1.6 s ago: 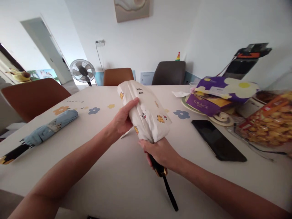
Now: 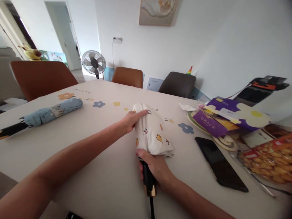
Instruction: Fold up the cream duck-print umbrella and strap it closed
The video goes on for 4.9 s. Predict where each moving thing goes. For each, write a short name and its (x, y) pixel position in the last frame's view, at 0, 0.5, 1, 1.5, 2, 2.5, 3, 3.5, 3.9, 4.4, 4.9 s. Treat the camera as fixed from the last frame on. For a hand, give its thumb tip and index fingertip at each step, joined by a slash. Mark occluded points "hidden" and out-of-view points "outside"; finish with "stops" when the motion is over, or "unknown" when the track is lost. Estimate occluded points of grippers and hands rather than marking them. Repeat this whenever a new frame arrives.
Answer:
cream duck-print umbrella: (149, 136) (147, 134) (150, 138) (152, 135) (143, 136) (142, 136) (139, 136) (147, 134) (149, 131) (146, 131) (147, 137)
left hand: (146, 109)/(144, 112) (140, 108)/(145, 110) (156, 120)/(162, 118) (160, 113)/(164, 114) (115, 129)/(116, 130) (109, 142)/(110, 150) (103, 135)/(108, 140) (140, 120)/(137, 119) (146, 111)/(148, 112) (139, 112)/(142, 113) (132, 111)/(126, 103)
right hand: (138, 149)/(141, 161) (134, 152)/(133, 154) (139, 148)/(140, 154) (139, 148)/(140, 154) (141, 147)/(142, 152) (147, 139)/(147, 154) (143, 153)/(148, 160) (145, 155)/(151, 164) (146, 156)/(154, 164) (140, 151)/(136, 150) (139, 147)/(139, 154)

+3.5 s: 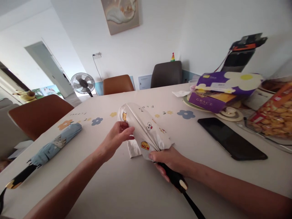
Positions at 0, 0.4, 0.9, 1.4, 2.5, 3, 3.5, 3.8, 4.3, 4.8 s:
cream duck-print umbrella: (145, 136) (146, 133) (144, 133) (148, 139) (153, 136) (147, 138) (143, 139) (141, 140) (141, 141) (142, 143)
left hand: (133, 125)/(132, 125) (137, 115)/(140, 114) (131, 118)/(136, 117) (127, 118)/(120, 112) (160, 113)/(162, 113) (115, 136)/(117, 132) (107, 151)/(110, 159) (110, 160)/(115, 166) (112, 132)/(110, 127) (111, 134)/(111, 133)
right hand: (150, 158)/(159, 165) (152, 159)/(161, 165) (144, 156)/(141, 155) (143, 152)/(145, 159) (144, 150)/(145, 161) (144, 152)/(147, 157) (150, 138)/(151, 155) (150, 151)/(155, 157) (150, 158)/(154, 162) (150, 157)/(154, 161)

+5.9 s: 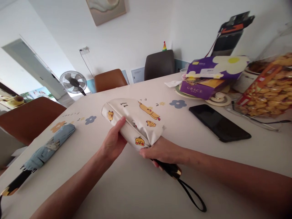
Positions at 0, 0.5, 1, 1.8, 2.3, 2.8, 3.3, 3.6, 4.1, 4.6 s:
cream duck-print umbrella: (136, 128) (135, 129) (146, 126) (145, 128) (145, 126) (140, 125) (138, 130) (134, 132) (134, 131) (137, 130)
left hand: (127, 118)/(131, 115) (120, 115)/(126, 113) (137, 101)/(135, 94) (165, 112)/(168, 114) unknown
right hand: (142, 153)/(147, 152) (135, 154)/(135, 157) (138, 140)/(138, 148) (138, 140)/(140, 148) (137, 140)/(140, 148) (138, 138)/(142, 144) (145, 124)/(145, 144) (139, 135)/(143, 145) (137, 143)/(142, 150) (137, 143)/(139, 145)

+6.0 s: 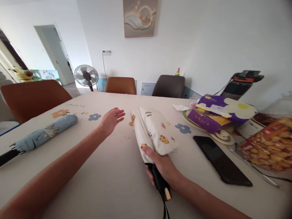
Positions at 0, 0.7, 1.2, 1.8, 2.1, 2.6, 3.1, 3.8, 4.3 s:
cream duck-print umbrella: (151, 137) (144, 148) (147, 146) (136, 148) (136, 150) (136, 149) (141, 147) (137, 145) (144, 146)
left hand: (120, 110)/(120, 110) (161, 136)/(164, 136) (144, 118)/(146, 116) (103, 155)/(107, 157) (99, 169)/(98, 178) (95, 149)/(101, 147) (135, 134)/(136, 131) (130, 133)/(134, 128) unknown
right hand: (143, 147)/(145, 161) (139, 154)/(139, 172) (139, 154)/(139, 172) (143, 151)/(143, 170) (141, 152)/(144, 172) (135, 169)/(144, 179) (137, 170)/(145, 179) (139, 154)/(134, 153) (134, 166)/(137, 172)

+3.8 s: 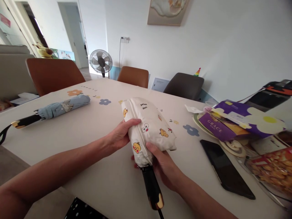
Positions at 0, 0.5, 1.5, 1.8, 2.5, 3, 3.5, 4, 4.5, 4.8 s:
cream duck-print umbrella: (145, 134) (152, 136) (148, 139) (148, 137) (168, 123) (176, 123) (170, 113) (166, 114) (166, 116) (155, 122)
right hand: (147, 142)/(140, 140) (139, 151)/(141, 158) (142, 147)/(139, 155) (146, 145)/(143, 151) (164, 131)/(166, 141) (165, 133)/(165, 144) (159, 124)/(160, 133) (159, 122)/(154, 126) (155, 126)/(153, 132) (145, 132)/(145, 137)

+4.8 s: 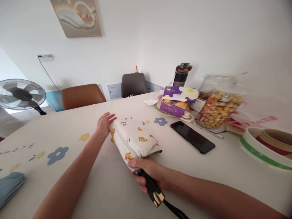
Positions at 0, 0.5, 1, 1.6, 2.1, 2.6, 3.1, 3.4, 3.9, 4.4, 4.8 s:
cream duck-print umbrella: (132, 144) (134, 145) (134, 141) (133, 139) (139, 137) (144, 132) (138, 133) (138, 138) (139, 144) (136, 150) (137, 146)
left hand: (112, 111)/(114, 113) (132, 126)/(132, 126) (115, 120)/(118, 110) (109, 126)/(116, 126) (132, 125)/(130, 128) unknown
right hand: (130, 163)/(133, 170) (128, 162)/(130, 169) (129, 162)/(132, 171) (140, 137)/(137, 156) (138, 149)/(142, 155) (140, 149)/(143, 153) (135, 151)/(134, 153) (134, 158)/(137, 159) (130, 160)/(133, 167) (128, 166)/(132, 172) (128, 165)/(132, 170)

